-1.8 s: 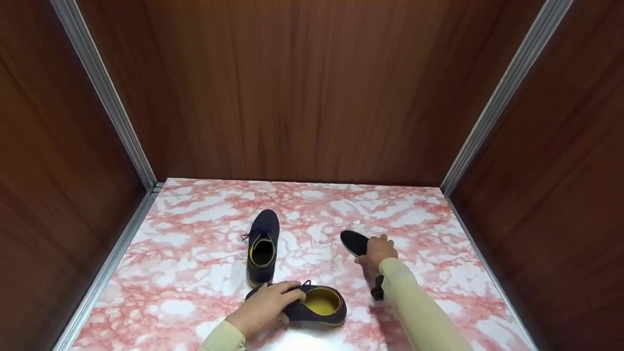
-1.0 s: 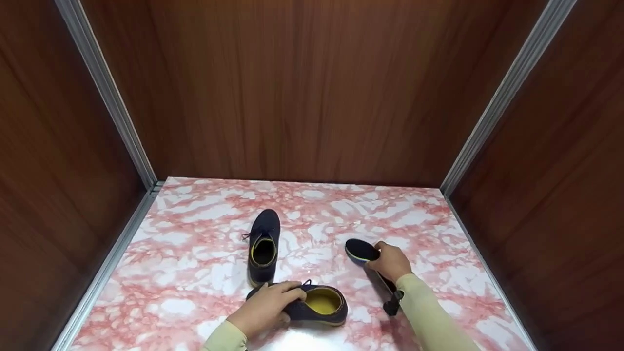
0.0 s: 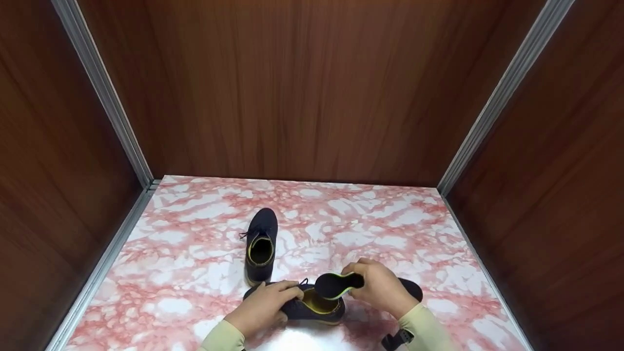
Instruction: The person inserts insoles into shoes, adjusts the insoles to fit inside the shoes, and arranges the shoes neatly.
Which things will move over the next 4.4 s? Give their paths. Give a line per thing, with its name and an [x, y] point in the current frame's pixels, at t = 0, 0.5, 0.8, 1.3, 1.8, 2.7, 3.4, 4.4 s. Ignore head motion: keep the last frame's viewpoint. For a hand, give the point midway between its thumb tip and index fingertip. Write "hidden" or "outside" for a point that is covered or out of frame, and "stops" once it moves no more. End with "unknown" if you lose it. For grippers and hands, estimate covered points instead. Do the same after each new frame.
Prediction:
black insole with green edge: [363, 286] [359, 290] [354, 290] [347, 293] [344, 295] stops
right hand: [352, 281] [347, 287] [344, 288] [336, 293] [338, 294] [340, 293] [336, 294] [344, 294]

